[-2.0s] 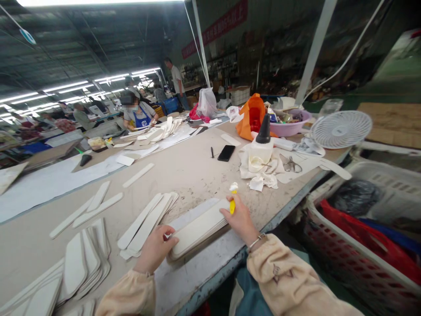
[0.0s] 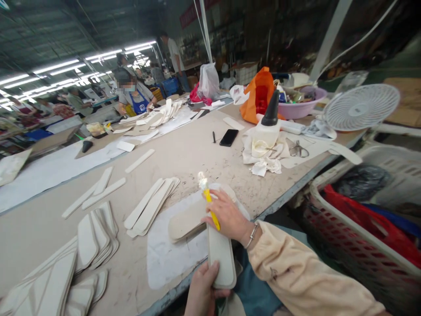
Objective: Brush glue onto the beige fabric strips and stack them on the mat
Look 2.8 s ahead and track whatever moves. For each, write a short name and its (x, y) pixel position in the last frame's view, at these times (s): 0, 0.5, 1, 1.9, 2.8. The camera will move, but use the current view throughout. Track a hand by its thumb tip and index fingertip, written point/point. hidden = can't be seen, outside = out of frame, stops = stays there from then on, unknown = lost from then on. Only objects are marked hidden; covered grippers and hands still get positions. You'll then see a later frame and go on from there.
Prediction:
yellow glue brush: (209, 201) (210, 187) (213, 187) (213, 190) (215, 186)
cream fabric strip: (221, 239) (220, 240) (217, 247) (23, 305) (23, 305)
cream fabric strip: (86, 240) (86, 240) (86, 240) (122, 210) (120, 214)
left hand: (221, 260)/(225, 261) (218, 262)/(223, 263) (213, 275)/(220, 283) (121, 211)/(121, 213) (188, 234)/(174, 202)
right hand: (204, 220)/(206, 213) (202, 205)/(207, 195) (205, 201)/(210, 193) (209, 202)/(211, 197) (209, 200)/(213, 192)

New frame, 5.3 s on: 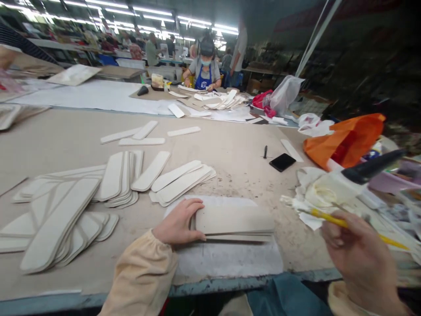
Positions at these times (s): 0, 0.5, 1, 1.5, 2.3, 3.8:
yellow glue brush: (332, 219) (231, 224) (284, 225) (256, 230) (288, 232) (236, 231)
right hand: (344, 216)/(331, 218) (227, 222)/(225, 224) (282, 222)/(278, 222) (253, 228)/(249, 228) (286, 229)/(281, 229) (235, 230)/(232, 230)

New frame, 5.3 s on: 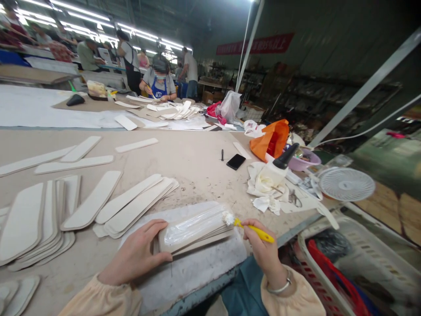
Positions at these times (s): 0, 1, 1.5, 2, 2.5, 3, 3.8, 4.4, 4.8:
yellow glue brush: (250, 228) (252, 225) (253, 224) (267, 216) (261, 224) (256, 216) (244, 215) (242, 212) (240, 211)
cream fabric strip: (93, 200) (93, 200) (105, 188) (161, 210) (230, 262) (213, 231) (204, 229) (201, 228) (200, 229)
left hand: (169, 253)/(167, 226) (148, 220)/(148, 210) (130, 203)/(126, 199) (146, 212)/(145, 215) (195, 265)/(196, 275) (172, 237)/(168, 225) (167, 228)/(165, 218) (168, 227)/(163, 224) (165, 227)/(162, 226)
right hand: (247, 227)/(243, 227) (258, 226)/(254, 222) (259, 225)/(256, 224) (268, 218)/(263, 216) (261, 227)/(261, 228) (243, 217)/(251, 217) (233, 216)/(237, 216) (232, 215)/(236, 213) (230, 215)/(234, 210)

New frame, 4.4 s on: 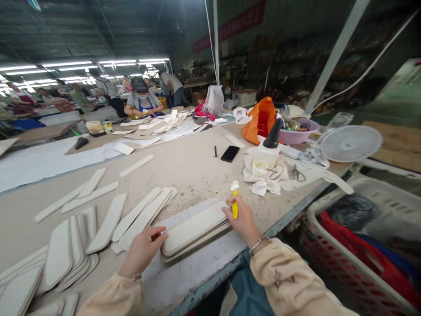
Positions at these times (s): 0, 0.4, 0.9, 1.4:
yellow glue brush: (235, 202) (233, 201) (231, 199) (245, 197)
cream fabric strip: (196, 226) (196, 227) (196, 220) (203, 221)
beige backing strip: (198, 236) (198, 236) (197, 230) (205, 230)
right hand: (226, 208)/(230, 204) (224, 208)/(228, 202) (223, 209)/(227, 202) (234, 201)/(241, 201)

